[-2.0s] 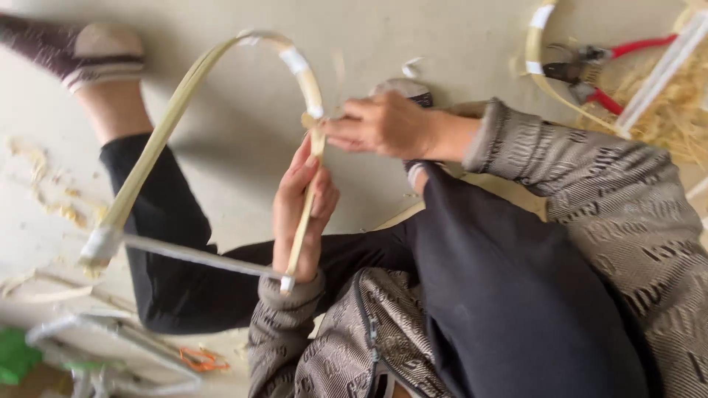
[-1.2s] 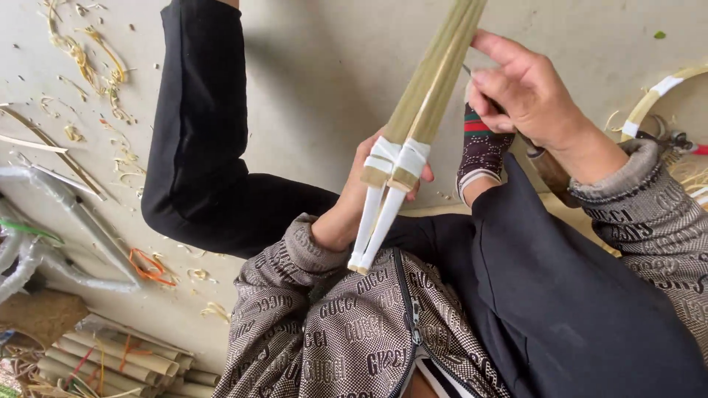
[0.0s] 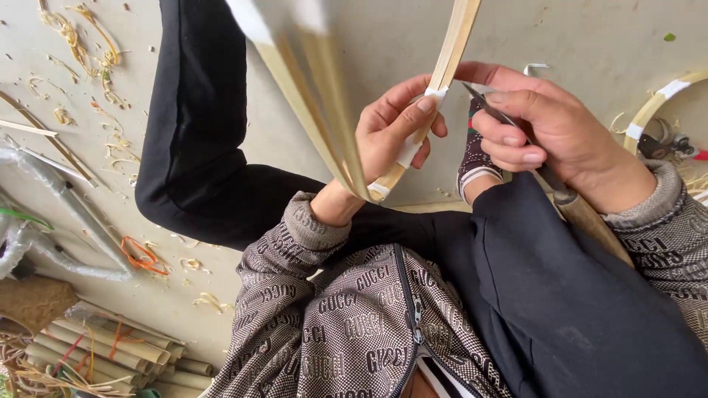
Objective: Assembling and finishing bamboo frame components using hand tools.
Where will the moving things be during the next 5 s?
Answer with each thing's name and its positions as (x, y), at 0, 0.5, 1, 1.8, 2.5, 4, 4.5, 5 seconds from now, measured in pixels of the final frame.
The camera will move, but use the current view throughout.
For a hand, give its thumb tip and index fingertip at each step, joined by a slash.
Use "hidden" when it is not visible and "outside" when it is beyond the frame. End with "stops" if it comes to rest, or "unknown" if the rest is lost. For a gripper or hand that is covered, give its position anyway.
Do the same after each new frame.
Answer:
U-shaped bamboo frame with white bindings: (360, 111) (482, 143) (492, 183) (502, 192) (490, 204) (495, 227) (441, 198) (359, 78)
wooden-handled knife: (553, 186) (577, 214) (493, 177) (524, 208) (525, 211) (570, 212) (564, 200) (542, 140)
left hand: (426, 101)/(445, 79) (432, 108)/(456, 91) (430, 129)/(454, 112) (412, 152)/(431, 146) (400, 173)/(419, 156) (381, 195)/(401, 180) (364, 193)/(387, 185) (376, 152)/(398, 145)
right hand: (496, 92)/(446, 77) (501, 110)/(475, 123) (465, 151)/(453, 123) (463, 151)/(460, 116) (456, 157)/(448, 134) (498, 135)/(482, 94) (488, 146)/(488, 131) (474, 82)/(469, 31)

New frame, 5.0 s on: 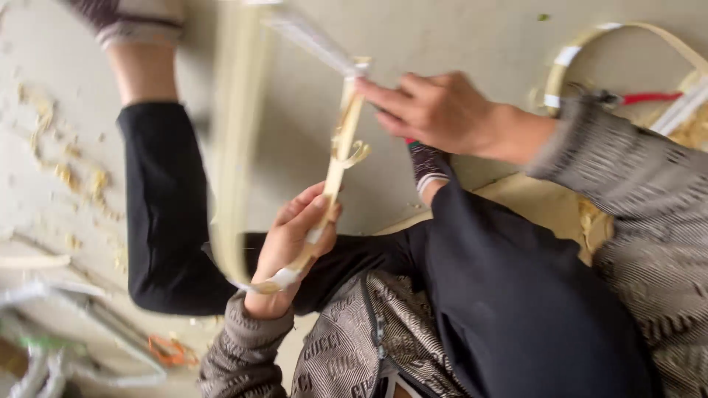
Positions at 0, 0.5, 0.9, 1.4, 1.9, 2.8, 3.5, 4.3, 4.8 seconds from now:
U-shaped bamboo frame with white bindings: (288, 144) (230, 108) (369, 130) (375, 154) (359, 176) (449, 164) (378, 230) (380, 242) (392, 248)
wooden-handled knife: (459, 144) (439, 108) (442, 145) (481, 169) (465, 173) (463, 175) (465, 190) (471, 197) (473, 196)
left hand: (322, 197)/(340, 185) (309, 133)/(319, 117) (335, 124)/(356, 105) (344, 146)/(360, 132) (327, 134)/(342, 111) (347, 140)/(364, 117) (360, 145)/(382, 136) (357, 167)/(375, 153) (357, 179)/(373, 168)
right hand: (382, 117)/(355, 84) (390, 49)/outside (393, 86)/(387, 107) (406, 109)/(408, 74) (393, 129)/(377, 120) (390, 123)/(371, 101) (392, 149)/(372, 143) (381, 170)/(368, 147) (385, 166)/(368, 147)

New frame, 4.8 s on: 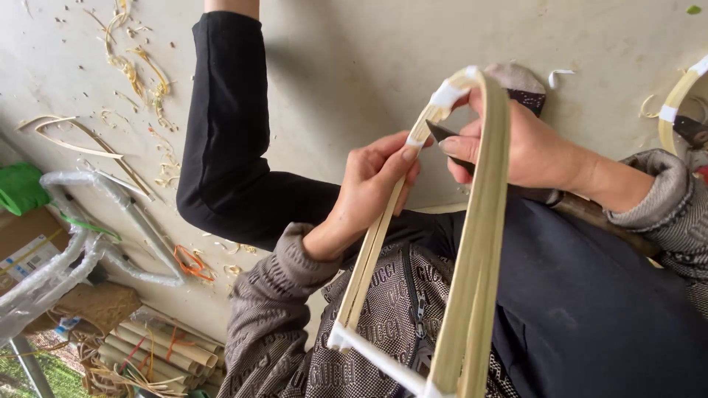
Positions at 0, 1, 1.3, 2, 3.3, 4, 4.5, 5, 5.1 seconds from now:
U-shaped bamboo frame with white bindings: (431, 232) (389, 241) (409, 167) (321, 126) (431, 181) (445, 174) (457, 187) (470, 194) (458, 196)
wooden-handled knife: (542, 197) (547, 201) (547, 186) (546, 151) (545, 203) (557, 217) (552, 204) (554, 209) (553, 212)
left hand: (413, 150)/(431, 142) (401, 161)/(421, 147) (409, 160)/(426, 150) (401, 133)/(412, 98) (417, 127)/(442, 110) (408, 166)/(424, 145) (409, 139)/(430, 117) (406, 160)/(427, 140) (405, 163)/(427, 146)
right hand: (447, 142)/(433, 117) (454, 147)/(439, 126) (453, 160)/(452, 106) (474, 77)/outside (482, 166)/(434, 104) (450, 170)/(452, 149) (450, 159)/(435, 117) (457, 164)/(436, 132) (464, 179)/(447, 126)

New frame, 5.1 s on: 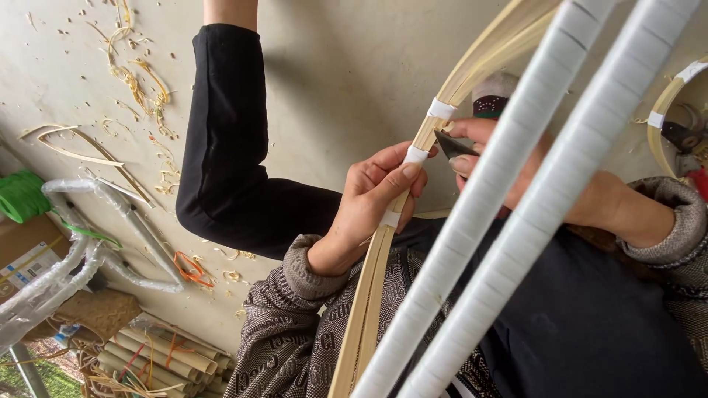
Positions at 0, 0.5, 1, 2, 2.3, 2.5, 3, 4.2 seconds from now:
U-shaped bamboo frame with white bindings: (465, 199) (445, 202) (460, 202) (465, 197) (450, 196) (452, 195) (356, 178) (334, 21)
wooden-handled knife: (559, 216) (562, 225) (565, 210) (565, 215) (560, 214) (557, 218) (539, 217) hidden
left hand: (413, 165)/(435, 149) (414, 170)/(434, 153) (425, 146)/(447, 137) (419, 156)/(439, 145) (413, 162)/(432, 147) (409, 165)/(429, 156) (415, 174)/(431, 164) (417, 134)/(439, 124)
right hand: (471, 182)/(454, 130) (467, 166)/(451, 158) (468, 170)/(449, 141) (457, 158)/(433, 134) (455, 168)/(434, 152) (456, 173)/(438, 165) (453, 167)/(423, 145) (446, 119)/(441, 78)

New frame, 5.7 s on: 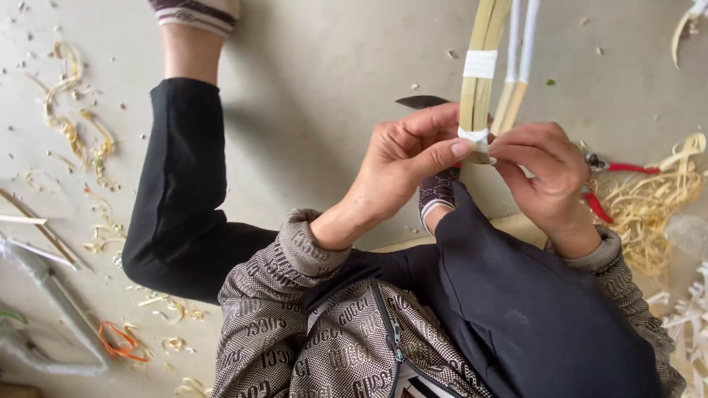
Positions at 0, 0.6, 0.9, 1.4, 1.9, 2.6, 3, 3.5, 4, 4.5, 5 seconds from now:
U-shaped bamboo frame with white bindings: (492, 77) (437, 79) (435, 81) (447, 19) (444, 40) (419, 102) (493, 64) (552, 102) (549, 120) (517, 110) (492, 135)
left hand: (464, 147)/(474, 116) (444, 213)/(456, 198) (430, 217)/(440, 208) (361, 184)/(342, 128) (331, 134)/(326, 100) (379, 143)/(395, 124) (372, 168)/(341, 130) (393, 195)/(372, 161) (380, 193)/(364, 166) (384, 215)/(374, 175) (407, 203)/(450, 177)
right hand: (495, 156)/(495, 147) (456, 112)/(441, 111) (458, 106)/(442, 105) (506, 74)/(496, 60) (484, 160)/(475, 137) (499, 141)/(495, 113) (487, 98)/(487, 48) (484, 90)/(491, 40) (493, 94)/(501, 51) (526, 53)/(519, 58) (476, 80)/(470, 83)

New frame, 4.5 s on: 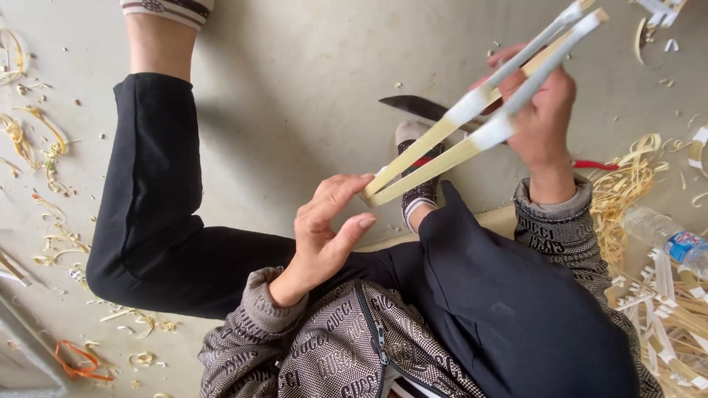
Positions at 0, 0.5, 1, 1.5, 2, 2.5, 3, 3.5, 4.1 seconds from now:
U-shaped bamboo frame with white bindings: (481, 116) (463, 143) (458, 152) (383, 153) (394, 186) (370, 159) (449, 175) (416, 242) (447, 229)
wooden-handled knife: (459, 119) (459, 119) (459, 119) (451, 127) (462, 202) (472, 211) (467, 224) (475, 204) (465, 228)
left hand: (374, 217)/(366, 176) (414, 207)/(453, 181) (379, 155)/(394, 137) (346, 163)/(365, 157) (360, 168)/(376, 164) (360, 174)/(386, 171) (373, 172)/(396, 167) (342, 208)/(364, 204) (369, 191)/(388, 185)
right hand: (510, 63)/(501, 68) (465, 86)/(456, 88) (440, 104)/(420, 86) (431, 125)/(427, 106) (422, 153)/(411, 142) (422, 161)/(403, 146) (409, 181)/(397, 152) (434, 168)/(417, 146) (411, 189)/(397, 165)

